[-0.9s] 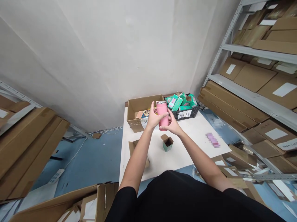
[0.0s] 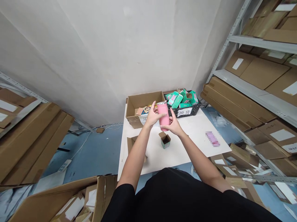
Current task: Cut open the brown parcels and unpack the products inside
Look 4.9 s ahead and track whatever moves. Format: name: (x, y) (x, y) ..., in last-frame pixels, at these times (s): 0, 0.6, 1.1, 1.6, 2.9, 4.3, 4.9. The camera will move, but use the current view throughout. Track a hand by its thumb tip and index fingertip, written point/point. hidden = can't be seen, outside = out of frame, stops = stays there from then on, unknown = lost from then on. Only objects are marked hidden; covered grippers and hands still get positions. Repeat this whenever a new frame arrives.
pink tumbler: (163, 115) (167, 123) (165, 134) (165, 139) hidden hidden hidden
small green product box: (165, 141) (165, 141) (167, 142) (166, 140) (165, 141) (181, 98) (185, 98)
left hand: (166, 114)/(154, 100) (168, 114)/(167, 110) (165, 130)/(164, 125) (167, 139)/(164, 134) (164, 146)/(164, 141) (182, 102)/(180, 98) (168, 105)/(165, 100)
right hand: (161, 126)/(171, 108) (166, 132)/(170, 116) (169, 140)/(169, 139) unknown

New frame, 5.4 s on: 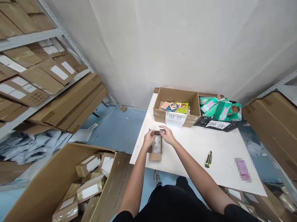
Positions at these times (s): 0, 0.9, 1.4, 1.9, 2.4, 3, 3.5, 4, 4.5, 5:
brown carton with white padding: (156, 145) (216, 160) outside hidden hidden hidden hidden hidden hidden hidden
taped brown parcel with white label: hidden hidden hidden hidden hidden hidden (100, 175) (116, 169) (111, 173) (81, 171)
left hand: (155, 136)/(156, 131) (213, 179)/(216, 179) outside outside (235, 212)/(246, 203) (91, 208)/(84, 195) (96, 185)/(90, 178) (115, 171)/(109, 167) (107, 178)/(101, 174) (82, 178)/(71, 170)
right hand: (160, 133)/(157, 127) (220, 185)/(220, 183) outside outside (241, 205)/(249, 192) (101, 196)/(96, 184) (100, 170)/(96, 164) (115, 165)/(112, 161) (109, 171)/(105, 169) (88, 170)/(79, 164)

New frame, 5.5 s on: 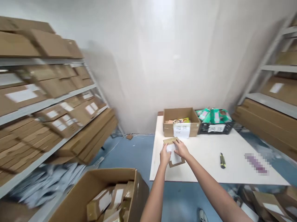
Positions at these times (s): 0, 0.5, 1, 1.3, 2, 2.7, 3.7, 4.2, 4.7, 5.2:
taped brown parcel with white label: (174, 152) (199, 153) (199, 152) (199, 150) (197, 147) (201, 149) (202, 149) (203, 150) (201, 150) (200, 151)
black and yellow utility knife: (223, 161) (223, 161) (223, 161) (223, 161) (217, 153) (212, 145) (215, 155) (218, 149) (218, 146) (220, 151)
left hand: (171, 153)/(168, 142) (199, 154)/(193, 146) (199, 149)/(191, 144) (198, 148)/(195, 143) (194, 151)/(193, 141) (204, 155)/(196, 145) (206, 155)/(198, 145) (210, 154)/(198, 148) (206, 156)/(202, 149) (206, 155)/(202, 150)
right hand: (176, 151)/(172, 142) (205, 159)/(200, 149) (202, 152)/(202, 149) (203, 150)/(200, 142) (218, 150)/(216, 143) (212, 150)/(211, 144) (216, 160)/(210, 155) (215, 151)/(218, 148) (215, 146)/(214, 147) (213, 149)/(218, 152)

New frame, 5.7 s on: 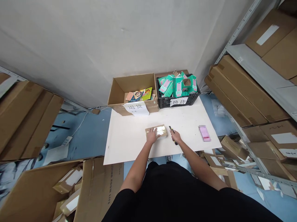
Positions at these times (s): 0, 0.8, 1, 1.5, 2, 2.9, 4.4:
taped brown parcel with white label: (156, 132) (155, 130) (152, 132) (152, 134) (153, 133) (161, 134) (138, 136)
black and yellow utility knife: (174, 135) (165, 133) (165, 125) (167, 133) (168, 136) (168, 127) (145, 140)
left hand: (158, 134)/(156, 128) (153, 140)/(157, 129) (158, 142)/(156, 131) (157, 137)/(155, 132) (157, 137)/(155, 132) (161, 141)/(157, 136) (132, 144)/(137, 134)
right hand: (169, 131)/(171, 135) (161, 133)/(166, 133) (159, 130)/(165, 127) (164, 129)/(166, 134) (165, 135)/(168, 139) (164, 129)/(168, 128) (142, 136)/(143, 137)

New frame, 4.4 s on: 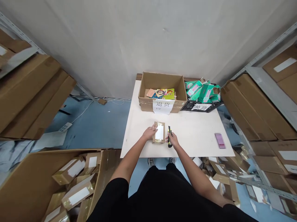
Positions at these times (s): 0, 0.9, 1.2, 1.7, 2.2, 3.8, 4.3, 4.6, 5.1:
taped brown parcel with white label: (159, 133) (165, 132) (167, 134) (171, 133) (170, 132) (171, 134) (174, 133) stops
black and yellow utility knife: (170, 137) (170, 137) (180, 147) (183, 129) (185, 136) hidden (184, 130) (188, 132) (190, 139)
left hand: (153, 139)/(159, 130) (163, 141)/(164, 131) (165, 141)/(165, 131) (175, 143)/(171, 135) (174, 138)/(172, 130) (170, 133)/(166, 128) (168, 141)/(174, 132) (175, 142)/(174, 131) (179, 139)/(174, 132)
right hand: (168, 132)/(167, 134) (167, 139)/(167, 136) (176, 144)/(176, 142) (175, 131)/(182, 127) (184, 133)/(182, 133) unknown

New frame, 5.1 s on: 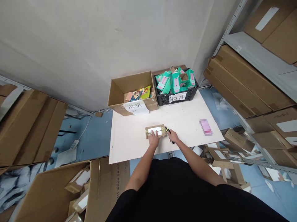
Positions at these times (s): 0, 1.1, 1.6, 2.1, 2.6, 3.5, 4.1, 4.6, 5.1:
taped brown parcel with white label: (155, 131) (156, 131) (150, 134) (151, 133) (148, 135) (142, 135) stops
black and yellow utility knife: (170, 134) (166, 133) (172, 129) (183, 129) stops
left hand: (160, 136)/(156, 130) (152, 133)/(149, 127) (149, 135)/(141, 133) (149, 135)/(145, 131) (141, 135)/(142, 134) (141, 141)/(143, 143) (137, 147)/(141, 146) stops
right hand: (167, 131)/(167, 133) (160, 132)/(165, 131) (171, 127)/(172, 128) (153, 134)/(158, 128) (150, 136)/(156, 126) (147, 134)/(148, 134) (140, 136)/(139, 134) (141, 128)/(138, 123) (141, 127)/(139, 124)

